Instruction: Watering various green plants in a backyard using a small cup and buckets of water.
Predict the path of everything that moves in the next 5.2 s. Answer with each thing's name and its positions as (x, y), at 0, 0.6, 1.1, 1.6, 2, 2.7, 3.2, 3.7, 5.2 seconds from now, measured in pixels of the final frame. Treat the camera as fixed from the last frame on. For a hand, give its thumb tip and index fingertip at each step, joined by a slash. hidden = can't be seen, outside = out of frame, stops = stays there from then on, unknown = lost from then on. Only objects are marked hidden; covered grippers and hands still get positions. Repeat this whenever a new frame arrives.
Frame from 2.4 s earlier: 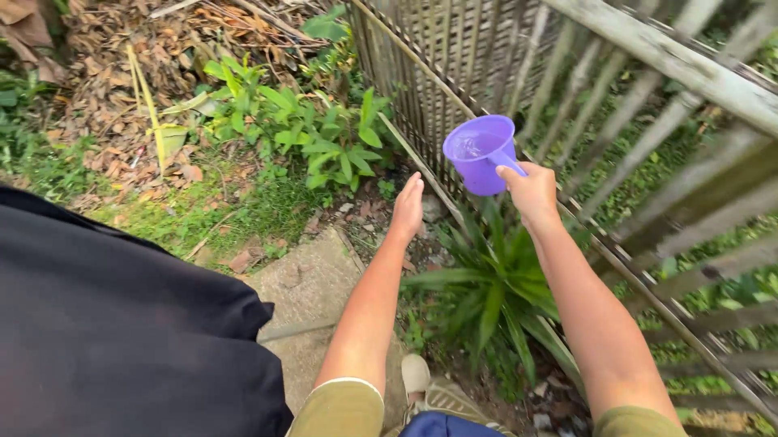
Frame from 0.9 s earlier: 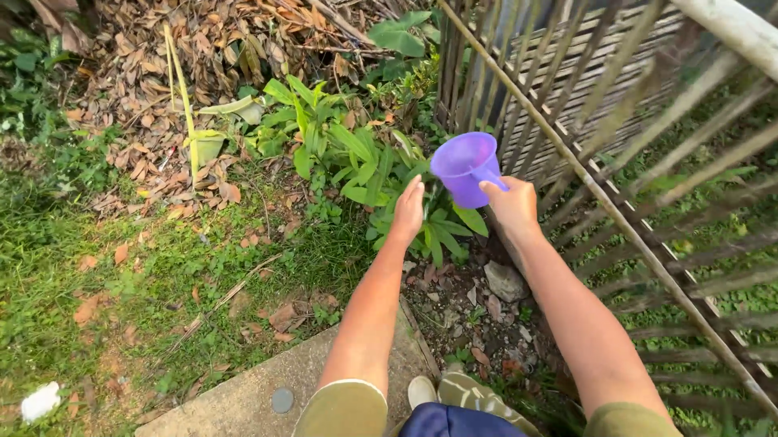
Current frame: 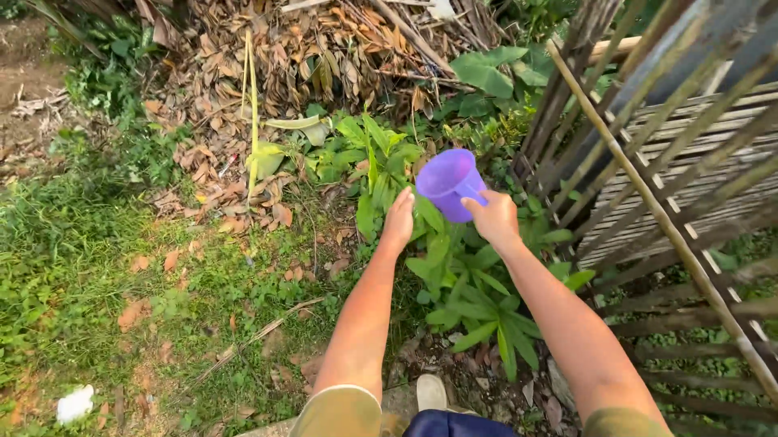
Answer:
purple plastic cup with handle: (451, 185) (407, 108) (396, 85) (389, 80) (415, 91) (501, 139) (539, 181) (566, 233) (486, 242)
left hand: (411, 195)/(410, 187) (383, 138)/(383, 134) (373, 110)/(376, 110) (370, 102)/(374, 103) (398, 107)/(403, 108) (471, 142)/(478, 141) (505, 176)/(510, 175) (522, 222)/(526, 218) (467, 237)/(475, 233)
right hand: (465, 202)/(472, 201) (417, 119)/(427, 116) (398, 102)/(407, 102) (393, 94)/(405, 94) (418, 106)/(428, 109) (493, 152)/(507, 158) (532, 196)/(547, 202) (558, 252)/(574, 258) (478, 266)/(495, 267)

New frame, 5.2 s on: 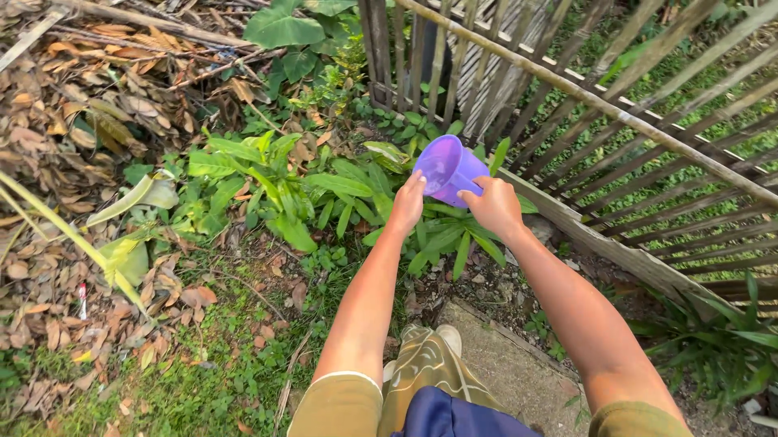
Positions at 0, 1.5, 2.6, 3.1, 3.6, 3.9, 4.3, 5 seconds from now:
purple plastic cup with handle: (450, 170) (218, 118) (206, 54) (281, 1) outside outside outside (258, 76)
left hand: (422, 178)/(421, 171) (212, 153)/(214, 150) (206, 86)/(209, 84) (260, 33)/(265, 33) (279, 13)/(283, 15) (283, 15)/(287, 18) (283, 22)/(288, 25) (252, 104)/(257, 103)
right hand: (461, 195)/(471, 184) (238, 133)/(249, 116) (219, 68)/(234, 63) (278, 15)/(297, 18) outside outside outside (258, 95)/(273, 92)

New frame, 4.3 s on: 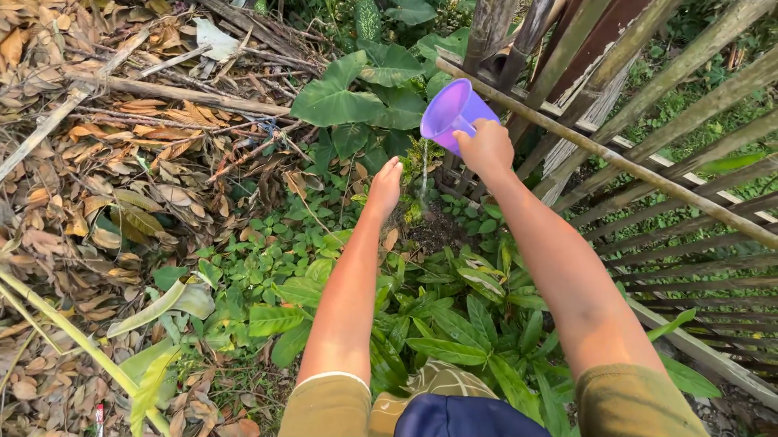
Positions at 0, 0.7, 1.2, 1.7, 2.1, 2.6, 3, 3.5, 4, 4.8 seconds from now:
purple plastic cup with handle: (457, 117) (395, 281) (377, 364) (478, 334) (492, 334) (534, 367) (633, 405) outside outside (756, 424)
left hand: (398, 163)/(396, 157) (356, 275)/(356, 262) (354, 333)/(357, 316) (426, 331)/(425, 310) (444, 327)/(442, 307) (482, 337)/(478, 319) (549, 369)/(542, 348) (608, 403)/(600, 381) (644, 416)/(632, 392) (653, 400)/(640, 375)
right hand: (455, 135)/(472, 139) (395, 309)/(413, 299) (382, 393)/(400, 374) (460, 367)/(480, 361) (479, 366)/(500, 361) (526, 396)/(541, 387) (607, 435)/(629, 432) outside outside outside

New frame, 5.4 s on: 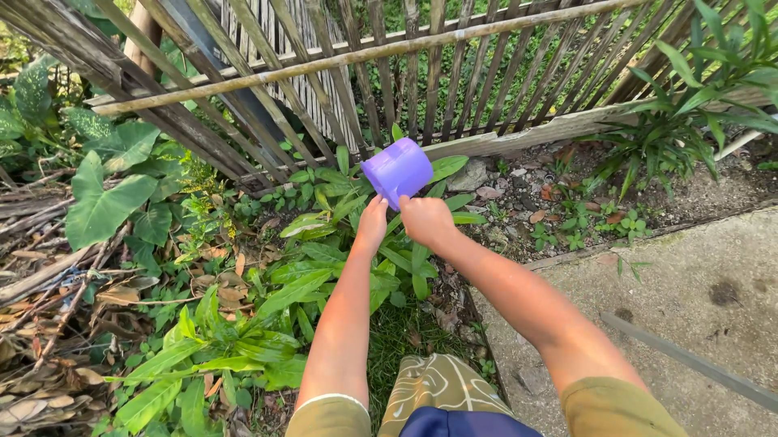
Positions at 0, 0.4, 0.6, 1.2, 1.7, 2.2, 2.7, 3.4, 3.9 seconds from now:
purple plastic cup with handle: (397, 171) (418, 161) (445, 182) (580, 287) (713, 426) outside outside outside outside
left hand: (383, 199)/(381, 193) (385, 201)/(385, 193) (403, 203)/(404, 194) (538, 275)/(542, 263) (666, 380)/(670, 366) outside outside outside outside
right hand: (405, 216)/(412, 208) (410, 211)/(422, 203) (440, 208)/(458, 201) (564, 306)/(574, 312) outside outside outside outside outside

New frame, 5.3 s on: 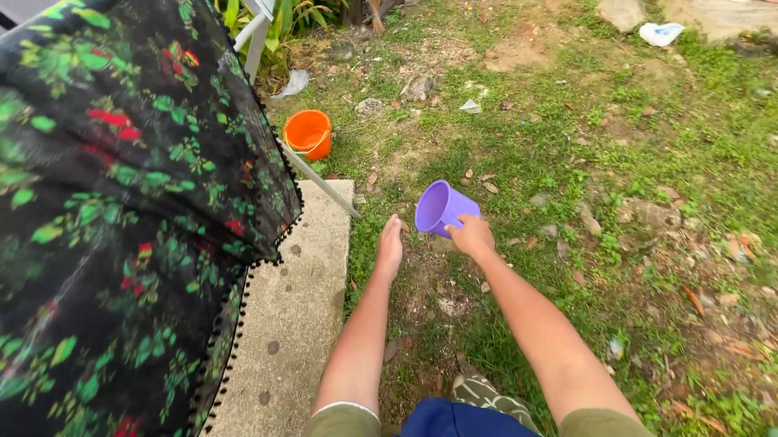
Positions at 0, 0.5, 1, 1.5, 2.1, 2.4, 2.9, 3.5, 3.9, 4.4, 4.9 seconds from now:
purple plastic cup with handle: (445, 210) (407, 135) (380, 86) (346, 47) (310, 52) (305, 77) (310, 122) (312, 143) (298, 101) (277, 10) outside
left hand: (397, 221)/(396, 214) (373, 148)/(370, 148) (353, 107)/(351, 111) (325, 73)/(323, 78) (298, 75)/(296, 81) (296, 94)/(295, 99) (300, 125)/(299, 131) (306, 137)/(305, 142) (299, 105)/(297, 109) (273, 23)/(269, 29) outside
right hand: (446, 229)/(459, 219) (412, 147)/(418, 141) (386, 96)/(390, 95) (353, 57)/(354, 58) (317, 56)/(318, 58) (312, 79)/(314, 81) (314, 124)/(316, 126) (323, 143)/(322, 146) (318, 96)/(316, 102) (293, 2)/(291, 6) outside

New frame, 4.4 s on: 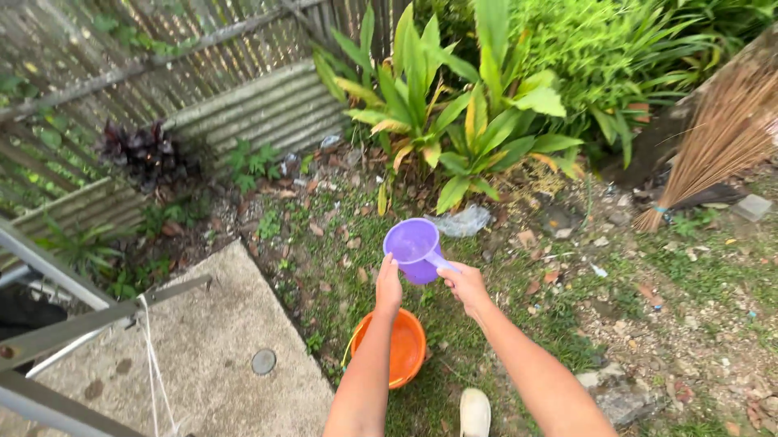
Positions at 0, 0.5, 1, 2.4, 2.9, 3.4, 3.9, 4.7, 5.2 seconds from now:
purple plastic cup with handle: (415, 249) (486, 166) (508, 115) (410, 8) outside outside (447, 0) outside outside
left hand: (393, 261)/(391, 253) (458, 171)/(454, 163) (467, 109)/(463, 107) (383, 25)/(380, 30) (363, 5)/(362, 10) outside/(370, 0) (420, 18)/(417, 21) (521, 13)/(518, 16) outside
right hand: (439, 270)/(437, 265) (505, 180)/(501, 179) (519, 121)/(520, 127) (416, 9)/(422, 13) outside outside (451, 2)/(457, 5) (559, 1)/(568, 4) outside

